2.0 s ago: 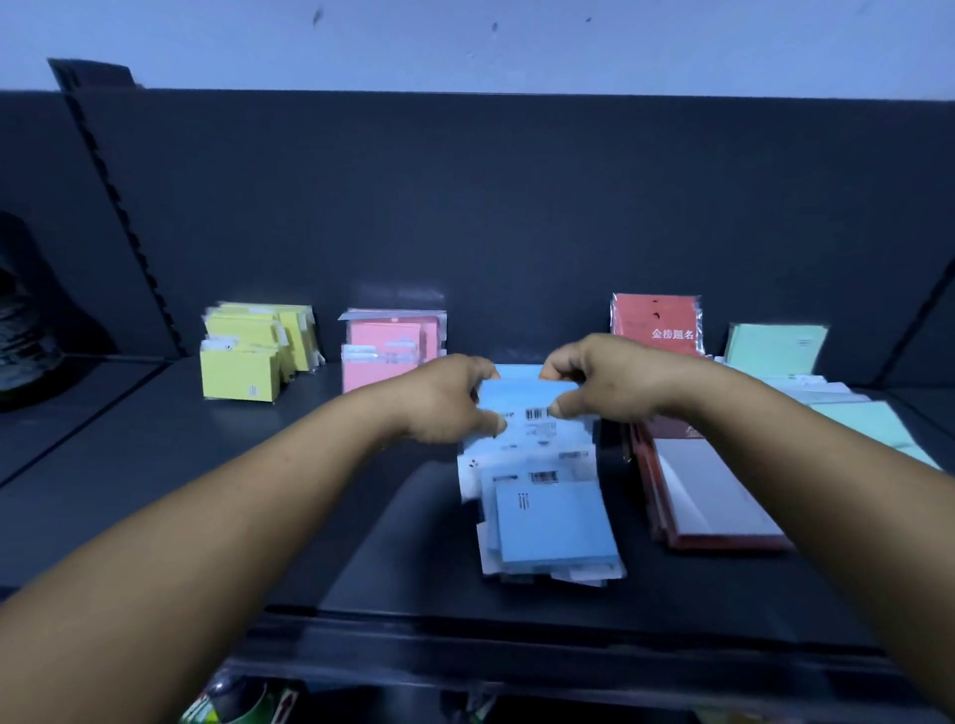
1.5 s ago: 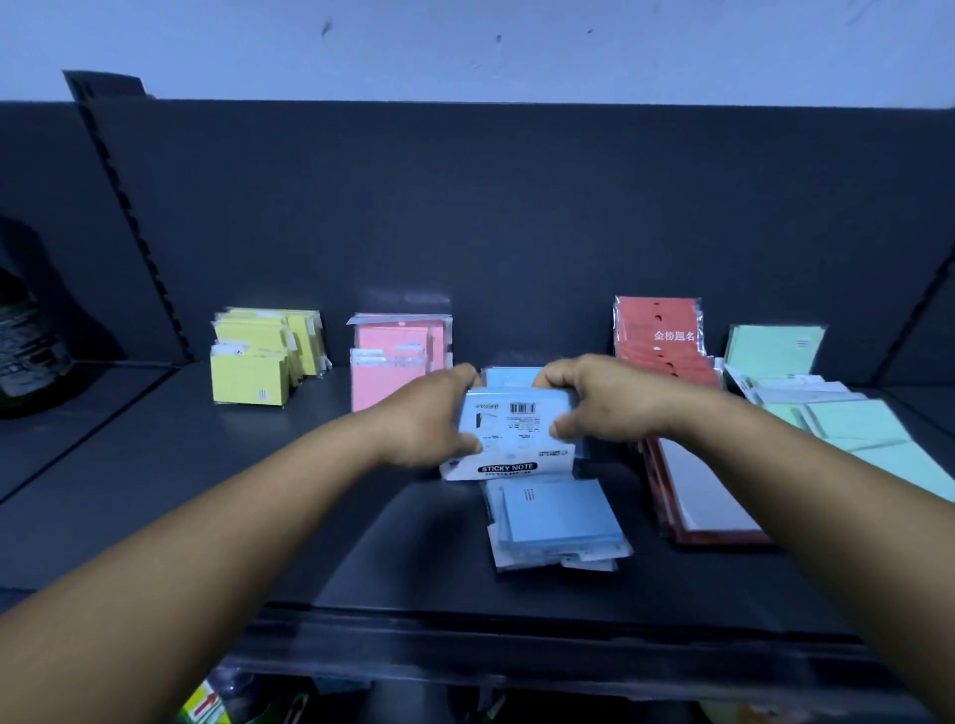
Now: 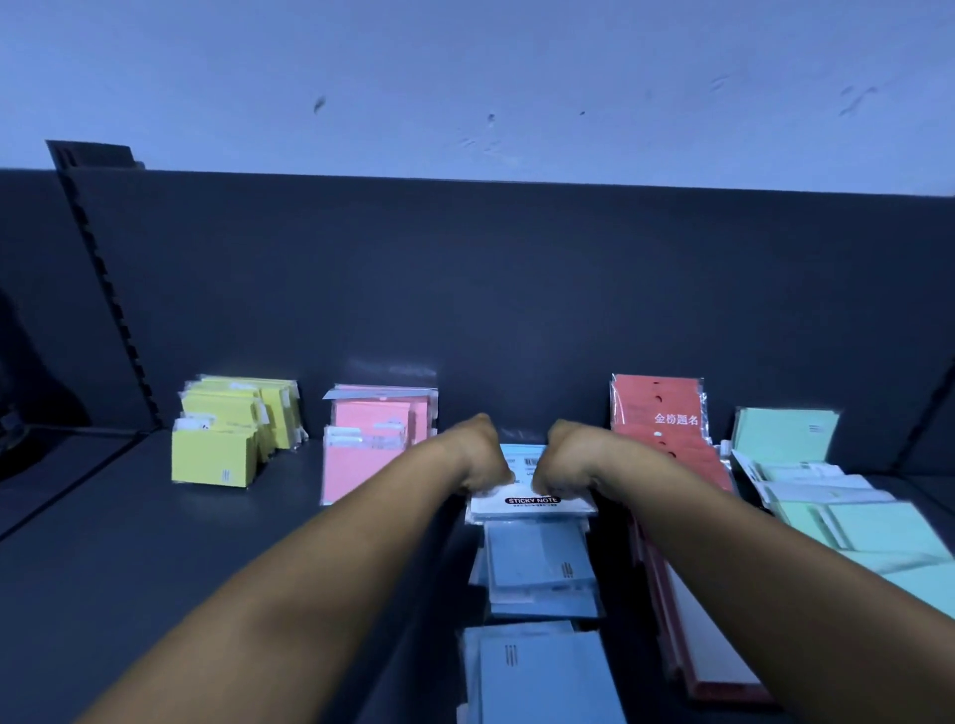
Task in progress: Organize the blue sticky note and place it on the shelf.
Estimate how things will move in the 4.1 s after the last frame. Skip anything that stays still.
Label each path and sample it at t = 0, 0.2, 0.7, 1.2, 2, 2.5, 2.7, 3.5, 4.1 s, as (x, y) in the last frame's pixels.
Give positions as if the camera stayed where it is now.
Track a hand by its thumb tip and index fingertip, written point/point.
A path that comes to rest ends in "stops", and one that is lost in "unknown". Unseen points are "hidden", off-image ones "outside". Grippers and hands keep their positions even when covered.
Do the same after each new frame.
large blue sticky note packs: (527, 485) (526, 481) (518, 443) (514, 458) (514, 436) (516, 438) (516, 440) (527, 442) (529, 414)
left hand: (504, 477)/(487, 442) (508, 478)/(486, 466) (501, 455)/(477, 415) (483, 452)/(466, 421) (480, 429)/(456, 415) (492, 433)/(458, 416) (497, 436)/(460, 416) (514, 443)/(498, 393) (494, 420)/(486, 409)
right hand: (555, 488)/(557, 484) (543, 490)/(555, 479) (530, 459)/(562, 412) (537, 465)/(558, 428) (544, 433)/(561, 436) (541, 448)/(551, 443) (534, 442)/(553, 440) (550, 436)/(537, 430) (560, 418)/(547, 404)

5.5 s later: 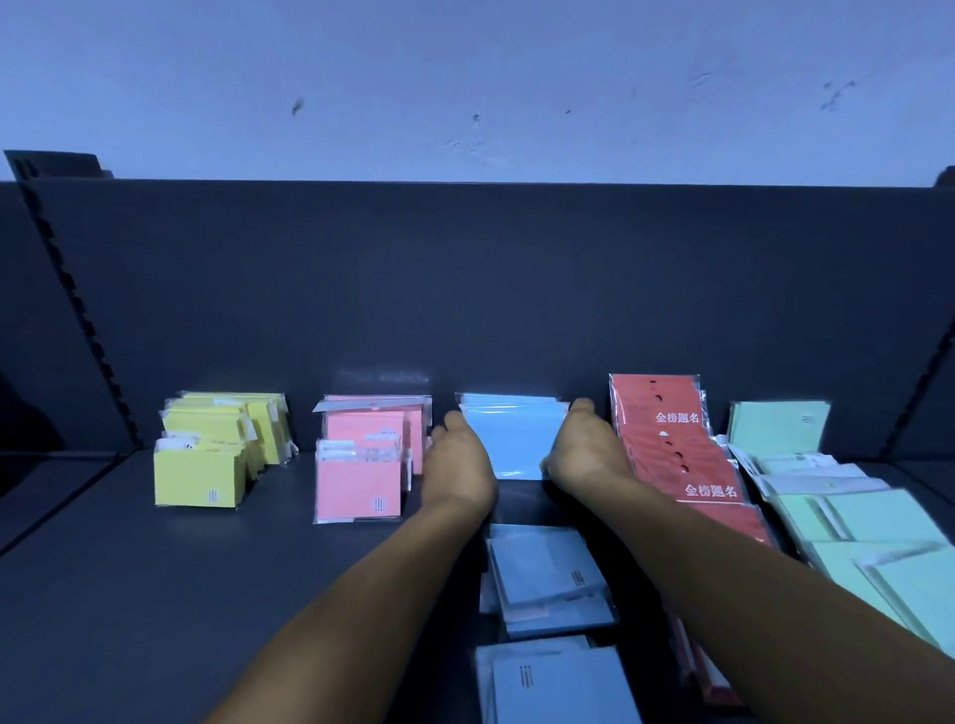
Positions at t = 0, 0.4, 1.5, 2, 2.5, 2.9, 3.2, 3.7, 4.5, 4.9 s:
small blue sticky note stack: (546, 576) (546, 576) (546, 576) (546, 576) (546, 576) (546, 576) hidden hidden (504, 492) (488, 492)
square blue sticky note stack: (557, 685) (557, 685) (557, 685) (554, 646) (553, 649) (561, 639) (553, 521) (539, 538) (519, 528) (512, 536)
left hand: (469, 463)/(460, 430) (471, 460)/(454, 433) (553, 648)/(527, 536) outside/(540, 590) outside/(520, 701) (544, 700)/(512, 662) (534, 539)/(502, 562) (541, 568)/(503, 539) (523, 573)/(481, 481) (529, 601)/(478, 463)
right hand: (566, 455)/(577, 420) (536, 451)/(566, 430) (545, 657)/(525, 513) outside/(550, 603) outside/(578, 689) (560, 710)/(571, 672) (550, 538)/(553, 512) (515, 555)/(552, 524) (497, 569)/(520, 484) (516, 515)/(493, 461)

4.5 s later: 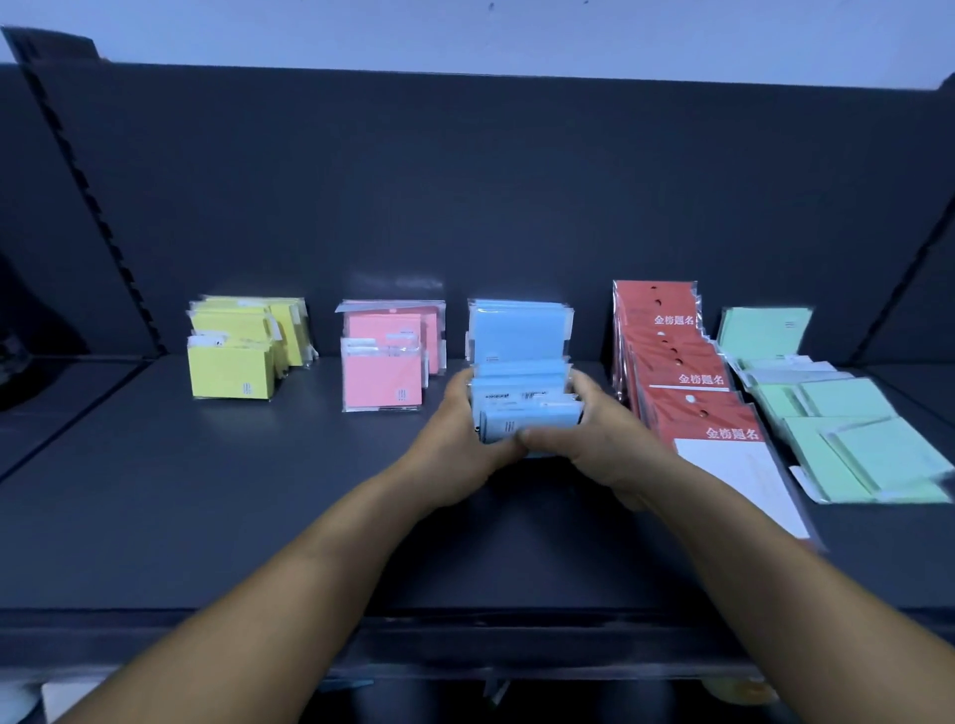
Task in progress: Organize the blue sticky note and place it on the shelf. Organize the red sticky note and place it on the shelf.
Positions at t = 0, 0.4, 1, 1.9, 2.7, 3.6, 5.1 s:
small blue sticky note stack: (519, 375) (507, 373) (511, 374) (518, 375) (523, 348) (519, 337) (514, 335)
square blue sticky note stack: (528, 417) (522, 421) (528, 422) (523, 422) (528, 390) (522, 376) (521, 374)
left hand: (537, 440)/(497, 370) (544, 458)/(495, 351) (527, 441)/(488, 356) (520, 436)/(486, 356) (509, 395)/(508, 357) (491, 387)/(468, 352) (484, 405)/(477, 337)
right hand: (515, 437)/(532, 371) (531, 392)/(509, 349) (547, 333)/(558, 337) (536, 348)/(513, 358) (535, 409)/(545, 361) (553, 389)/(553, 371) (523, 406)/(561, 353)

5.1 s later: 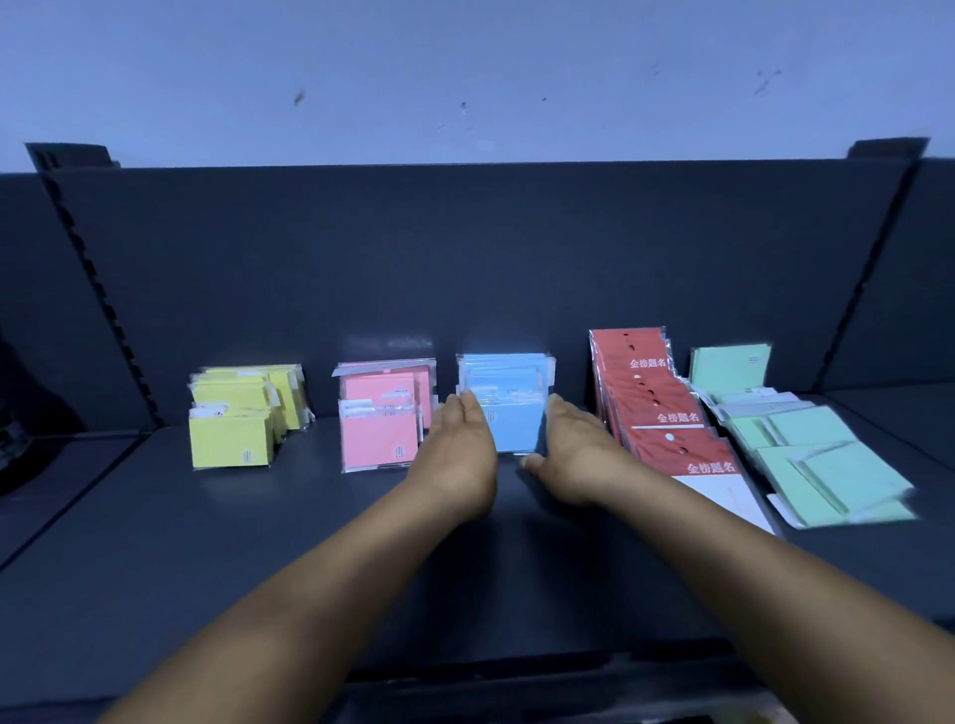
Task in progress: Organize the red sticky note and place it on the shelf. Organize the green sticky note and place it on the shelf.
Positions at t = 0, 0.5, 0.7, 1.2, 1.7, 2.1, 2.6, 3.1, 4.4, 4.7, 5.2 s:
red sticky note packs: (664, 425) (664, 425) (664, 425) (673, 447) (641, 406) (631, 395) (635, 392) (630, 391) (627, 386) (642, 385) (636, 382)
left hand: (480, 457)/(468, 391) (623, 504)/(596, 416) (717, 572)/(670, 449) (692, 520)/(660, 426) (652, 460)/(599, 361) (643, 415)/(604, 366) (648, 419)/(608, 341) (636, 407)/(602, 353) (640, 401)/(577, 372) (676, 422)/(628, 371) (797, 467)/(739, 397)
right hand: (517, 455)/(547, 402) (628, 486)/(652, 406) (708, 564)/(695, 447) (728, 504)/(687, 459) (688, 455)/(688, 362) (656, 420)/(656, 378) (657, 422)/(654, 358) (662, 419)/(651, 371) (660, 401)/(672, 392) (690, 401)/(682, 362) (805, 432)/(803, 372)

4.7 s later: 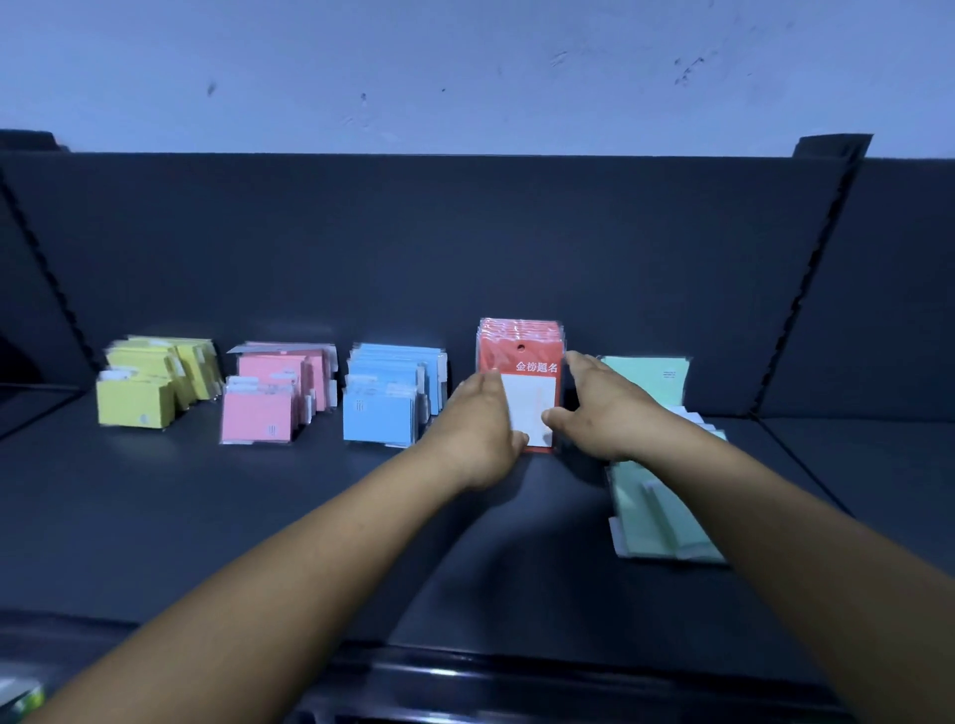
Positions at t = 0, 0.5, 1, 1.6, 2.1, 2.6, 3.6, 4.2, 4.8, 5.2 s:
plain green sticky note pack: (651, 378) (651, 378) (651, 378) (651, 378) (651, 378) (651, 378) (735, 406) (738, 414) (736, 394) (741, 424)
green packs with white header: (661, 421) (661, 421) (661, 421) (661, 421) (686, 429) (694, 424) (854, 451) stops
square green sticky note packs: (689, 448) (689, 448) (689, 448) (716, 457) hidden hidden (909, 474) stops
mixed green sticky note stack: (664, 515) (664, 515) (664, 515) (725, 516) (699, 494) (691, 480) (767, 521) (811, 588) stops
labelled green sticky note pack: hidden hidden hidden hidden hidden hidden hidden (651, 432) (683, 437) (689, 446)
left hand: (523, 429)/(495, 372) (607, 488)/(581, 409) (696, 533)/(647, 447) (714, 536)/(651, 473) (659, 498)/(655, 453) (645, 474)/(639, 445) (683, 504)/(661, 485) (665, 420)/(658, 437) (671, 428)/(671, 416) (688, 441)/(664, 443)
right hand: (541, 408)/(556, 368) (625, 452)/(656, 389) (726, 499)/(743, 441) (737, 525)/(746, 497) (708, 420)/(706, 434) (703, 430)/(704, 427) (793, 369)/(768, 380) (772, 399)/(771, 400) (763, 387)/(760, 386) (770, 414)/(771, 415)

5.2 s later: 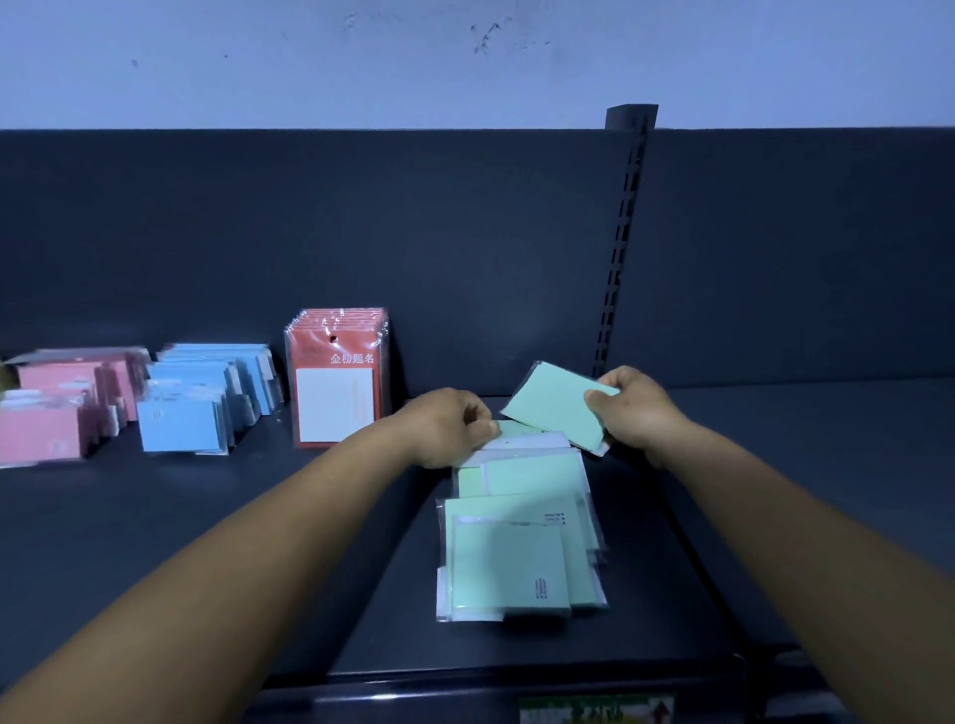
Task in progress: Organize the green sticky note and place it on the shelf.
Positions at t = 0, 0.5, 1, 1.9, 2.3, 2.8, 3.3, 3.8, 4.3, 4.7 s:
plain green sticky note pack: (561, 403) (568, 415) (573, 419) (581, 426) (584, 423) (570, 406) hidden hidden hidden hidden
green packs with white header: (522, 446) (518, 468) (493, 442) (479, 375) (492, 387) (493, 385) (500, 384) (514, 356) (488, 356) (485, 357)
square green sticky note packs: (530, 476) (530, 499) (514, 486) (503, 459) stops
left hand: (500, 425)/(487, 428) (520, 502)/(475, 441) (478, 479)/(464, 413) (445, 369)/(449, 363) (454, 386)/(472, 392) (455, 382)/(469, 390) (449, 385)/(464, 377) (447, 383)/(454, 355) (479, 404)/(445, 382) (459, 400)/(451, 388)
right hand: (589, 390)/(594, 391) (529, 508)/(552, 487) (527, 469)/(524, 420) (568, 396)/(591, 377) (580, 455)/(607, 422) (559, 431)/(583, 420) (547, 333)/(525, 367) (548, 363)/(547, 340) (517, 376)/(514, 353) (526, 378)/(545, 383)

